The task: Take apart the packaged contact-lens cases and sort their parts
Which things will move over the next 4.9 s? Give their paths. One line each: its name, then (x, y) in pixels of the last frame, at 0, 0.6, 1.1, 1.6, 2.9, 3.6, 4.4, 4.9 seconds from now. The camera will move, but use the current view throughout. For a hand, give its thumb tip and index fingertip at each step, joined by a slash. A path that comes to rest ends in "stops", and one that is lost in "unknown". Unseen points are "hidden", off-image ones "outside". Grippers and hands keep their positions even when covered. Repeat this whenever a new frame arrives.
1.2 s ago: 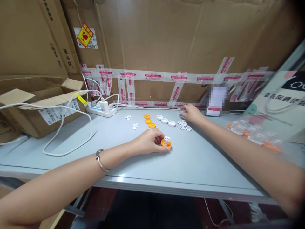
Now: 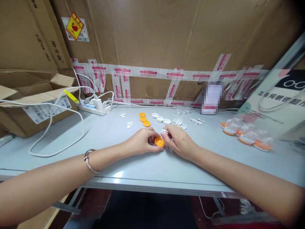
orange lens-case cap: (160, 143) (162, 137) stops
white lens-holder stem: (165, 132) (167, 126) (163, 125) (164, 128) (166, 128) (166, 121) (157, 114) (159, 115)
white perforated basket lid: (165, 132) (167, 126) (164, 124) (165, 127) (167, 128) (169, 118) (187, 115) hidden
left hand: (163, 149)/(158, 145) (166, 136)/(166, 122) (160, 129)/(167, 120) (162, 131)/(167, 124) (164, 130)/(168, 127) (165, 124)/(170, 118) (158, 113)/(161, 112) (161, 117)/(158, 119)
right hand: (161, 137)/(162, 140) (165, 127)/(166, 131) (162, 127)/(163, 130) (164, 131)/(165, 131) (167, 127)/(163, 125) (167, 117)/(166, 123) (187, 114)/(184, 114) (162, 113)/(159, 118)

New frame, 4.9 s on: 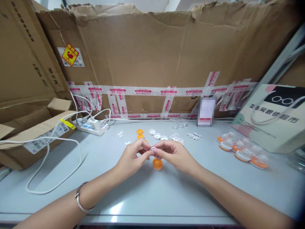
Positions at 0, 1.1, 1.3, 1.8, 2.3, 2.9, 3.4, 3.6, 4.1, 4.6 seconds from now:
white lens-holder stem: (153, 149) (158, 151) (159, 152) (160, 152) (160, 152) (158, 149) (156, 148) (154, 147) (152, 146) (149, 147)
white perforated basket lid: (153, 149) (159, 152) (159, 153) (160, 153) (160, 153) (159, 151) (158, 150) (158, 152) (179, 133) (179, 133)
left hand: (154, 152)/(152, 152) (153, 154)/(160, 149) (153, 154)/(161, 149) (155, 156)/(161, 153) (155, 156)/(161, 152) (154, 153)/(159, 150) (155, 152)/(156, 148) (156, 150)/(154, 147) (151, 150)/(152, 147) (150, 150)/(151, 145)
right hand: (154, 150)/(153, 152) (159, 150)/(153, 148) (159, 151)/(153, 147) (159, 152)/(153, 149) (159, 151)/(153, 149) (160, 148)/(155, 149) (159, 149)/(155, 152) (159, 150)/(155, 153) (179, 133)/(178, 135) (181, 132)/(179, 134)

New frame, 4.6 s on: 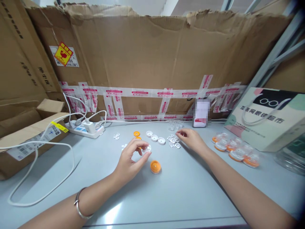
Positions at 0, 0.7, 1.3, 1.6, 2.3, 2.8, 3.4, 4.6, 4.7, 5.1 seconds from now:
orange lens-case cap: (155, 167) (155, 167) (155, 167) (156, 167) (159, 154) (159, 146) stops
white lens-holder stem: (147, 149) (154, 154) (195, 135) (192, 135) stops
white round cap insert: hidden hidden hidden (156, 170) (155, 168) (154, 168) (156, 167) (154, 164) stops
left hand: (148, 153)/(149, 148) (153, 158)/(158, 150) (156, 168)/(157, 156) (157, 175)/(155, 162) (156, 175)/(156, 165) (153, 175)/(155, 165) (154, 168)/(154, 168) (135, 152)/(134, 155) (129, 150)/(129, 153) (144, 157)/(145, 154)
right hand: (178, 134)/(176, 135) (156, 150)/(154, 153) (194, 134)/(198, 138) (172, 140)/(175, 141) (159, 160)/(157, 152) (158, 150)/(156, 145) (158, 176)/(153, 166) (153, 175)/(156, 165) (154, 174)/(155, 164) (156, 166)/(155, 160)

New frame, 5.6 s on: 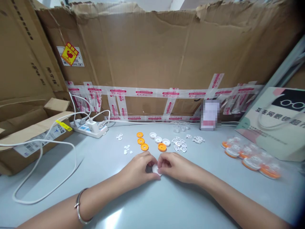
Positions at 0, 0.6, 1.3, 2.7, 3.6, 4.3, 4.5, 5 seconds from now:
white round cap insert: (156, 169) (158, 169) (157, 170) (161, 169) (155, 163) (159, 153) (158, 154) (156, 151)
left hand: (159, 178)/(157, 169) (158, 160)/(157, 159) (130, 148)/(128, 151) (155, 174)/(150, 177) (110, 148)/(112, 151) (154, 170)/(156, 173) (152, 170)/(154, 173) (118, 135)/(118, 137)
right hand: (161, 171)/(160, 171) (158, 158)/(160, 158) (162, 176)/(157, 161) (159, 175)/(157, 172) (155, 169)/(154, 162) (158, 157)/(157, 151) (157, 158)/(156, 151) (155, 154)/(155, 148)

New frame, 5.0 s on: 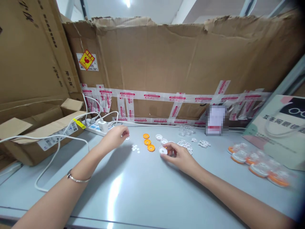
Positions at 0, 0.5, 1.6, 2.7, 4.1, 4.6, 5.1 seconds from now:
white round cap insert: (163, 151) (156, 146) (150, 143) stops
clear plastic cup: hidden hidden hidden (167, 158) (204, 127) (197, 132) (199, 133)
left hand: (128, 135)/(128, 137) (122, 137)/(124, 138) (127, 134)/(128, 131) (169, 172)/(163, 166) (167, 171)/(167, 170) (168, 171)/(163, 171) (169, 165)/(166, 164)
right hand: (163, 154)/(162, 149) (155, 149)/(156, 145) unknown

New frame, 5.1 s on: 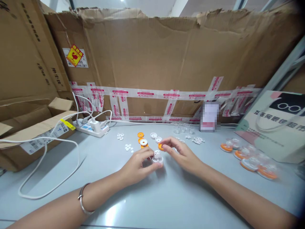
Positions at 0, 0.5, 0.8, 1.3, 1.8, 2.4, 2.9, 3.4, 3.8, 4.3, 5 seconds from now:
lens-case cap with white insert: (158, 160) (160, 168) stops
white lens holder with baskets: (157, 155) (165, 147) (165, 148) (166, 149) (163, 151) (162, 155) (162, 156) (164, 159) (162, 158) (159, 152) (160, 153)
left hand: (160, 164)/(159, 163) (162, 175)/(163, 166) (164, 176)/(163, 161) (165, 152)/(168, 149) (160, 156)/(164, 151) (159, 158)/(164, 154) (160, 159)/(163, 155) (160, 161)/(165, 158) (162, 161)/(163, 157) (160, 155)/(158, 150) (159, 157)/(162, 151)
right hand: (164, 147)/(161, 145) (163, 150)/(162, 149) (165, 147)/(165, 143) (168, 151)/(165, 146) (165, 154)/(161, 148) (162, 161)/(156, 146) (163, 164)/(154, 146) (162, 158)/(155, 151) (161, 154)/(159, 152) (163, 152)/(161, 150) (163, 151)/(166, 153)

